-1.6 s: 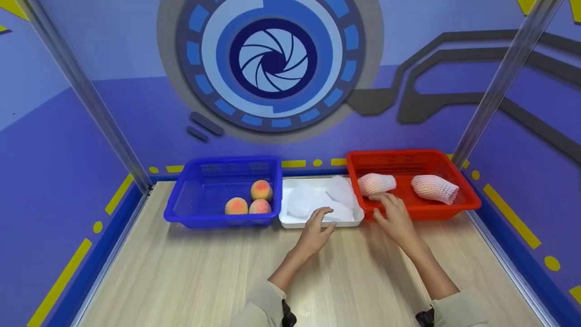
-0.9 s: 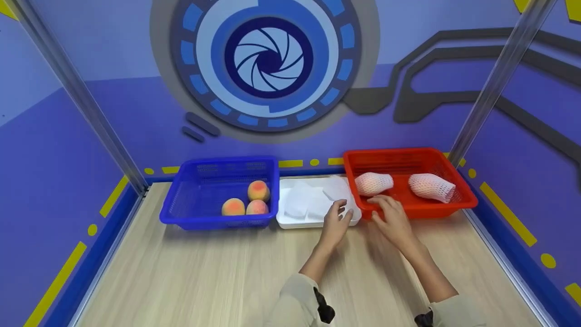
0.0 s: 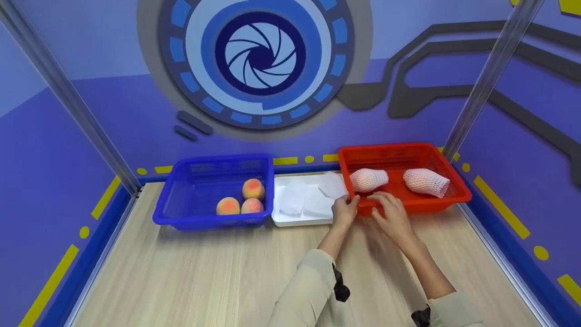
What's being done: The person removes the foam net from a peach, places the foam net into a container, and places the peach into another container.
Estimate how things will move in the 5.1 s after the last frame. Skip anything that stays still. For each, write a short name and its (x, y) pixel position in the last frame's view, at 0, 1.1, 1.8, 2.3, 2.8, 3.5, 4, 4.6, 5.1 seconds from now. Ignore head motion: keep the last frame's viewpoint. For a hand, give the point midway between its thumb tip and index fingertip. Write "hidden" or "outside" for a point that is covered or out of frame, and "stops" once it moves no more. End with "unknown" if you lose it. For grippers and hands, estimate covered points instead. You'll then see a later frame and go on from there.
peach: (365, 180) (365, 180) (370, 189) (372, 192) (374, 194) (374, 192) (378, 179) (373, 162) (375, 172)
white foam net: (369, 180) (369, 180) (368, 190) (369, 192) (372, 195) (373, 192) (379, 183) (373, 166) (375, 173)
right hand: (373, 206) (364, 175) (373, 191) (377, 187) (374, 198) (375, 195) (375, 180) (371, 165) (373, 173)

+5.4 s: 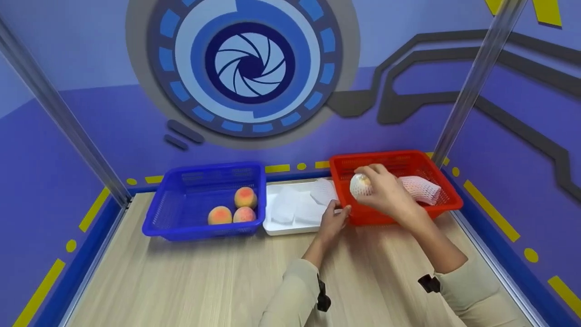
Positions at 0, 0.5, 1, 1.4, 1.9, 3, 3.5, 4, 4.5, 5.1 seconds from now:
peach: (361, 186) (355, 202) (330, 224) (308, 236) (307, 242) (306, 242) (305, 242) (306, 243) (306, 243) (308, 247)
white foam net: (360, 187) (354, 203) (329, 225) (307, 236) (306, 241) (305, 243) (304, 243) (305, 243) stops
left hand: (351, 209) (346, 210) (311, 218) (289, 231) (276, 237) (273, 229) (273, 223) stops
right hand: (360, 187) (353, 203) (328, 225) (307, 235) (313, 238) (312, 241) (310, 241) (310, 240) (310, 241) (316, 237)

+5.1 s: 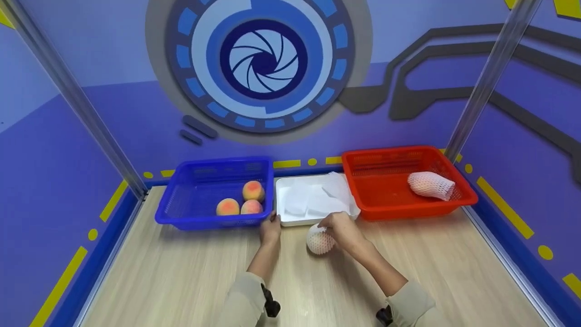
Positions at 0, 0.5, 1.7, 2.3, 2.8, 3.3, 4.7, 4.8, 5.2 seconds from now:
peach: (319, 241) (321, 240) (306, 233) stops
white foam net: (319, 238) (320, 236) (318, 221) (329, 204) (320, 187) (314, 182) (317, 191) stops
right hand: (327, 231) (324, 234) (334, 218) (346, 205) (337, 188) (331, 180) (318, 209) (317, 212) (312, 225)

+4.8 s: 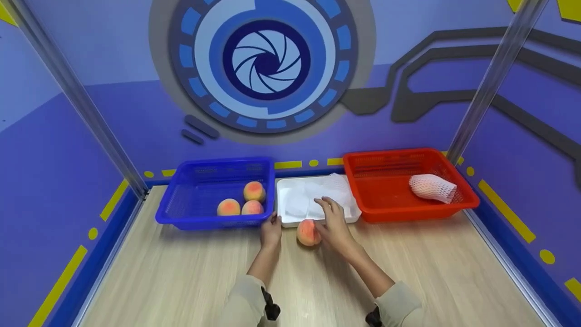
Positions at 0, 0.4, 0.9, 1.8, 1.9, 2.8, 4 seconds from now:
left hand: (281, 218) (284, 217) (266, 233) (186, 239) (176, 240) (166, 219) (170, 223)
right hand: (319, 214) (313, 227) (312, 231) (311, 234) (310, 235) (310, 235) (309, 242)

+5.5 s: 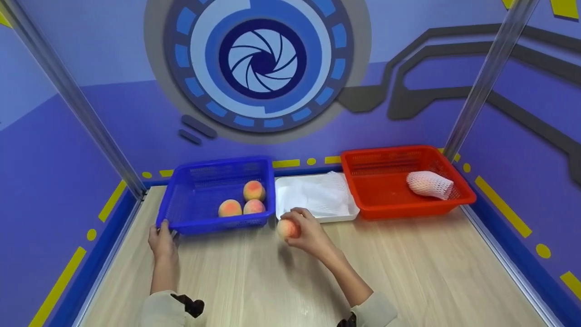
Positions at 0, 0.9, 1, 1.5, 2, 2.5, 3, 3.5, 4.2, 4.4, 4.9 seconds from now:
peach: (289, 229) (269, 222) (268, 222) (258, 211) (247, 191) (242, 186) (240, 190) (228, 194) (225, 210) (226, 209) (230, 205)
right hand: (288, 232) (269, 224) (268, 224) (259, 213) (249, 194) (245, 190) (241, 194) (229, 198) (226, 211) (230, 210) (238, 206)

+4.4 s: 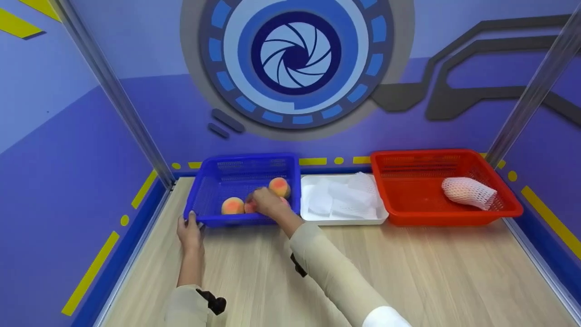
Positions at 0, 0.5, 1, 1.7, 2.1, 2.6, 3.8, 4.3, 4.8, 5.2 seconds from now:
peach: (252, 206) (256, 203) (260, 194) stops
left hand: (194, 215) (193, 214) (193, 214) (193, 215) (193, 214) (201, 211) (276, 226) (297, 229) (314, 234) (328, 237)
right hand: (255, 206) (263, 202) (302, 209) (351, 215) (362, 213) (383, 213) (395, 226) (404, 225) (416, 226) (422, 225)

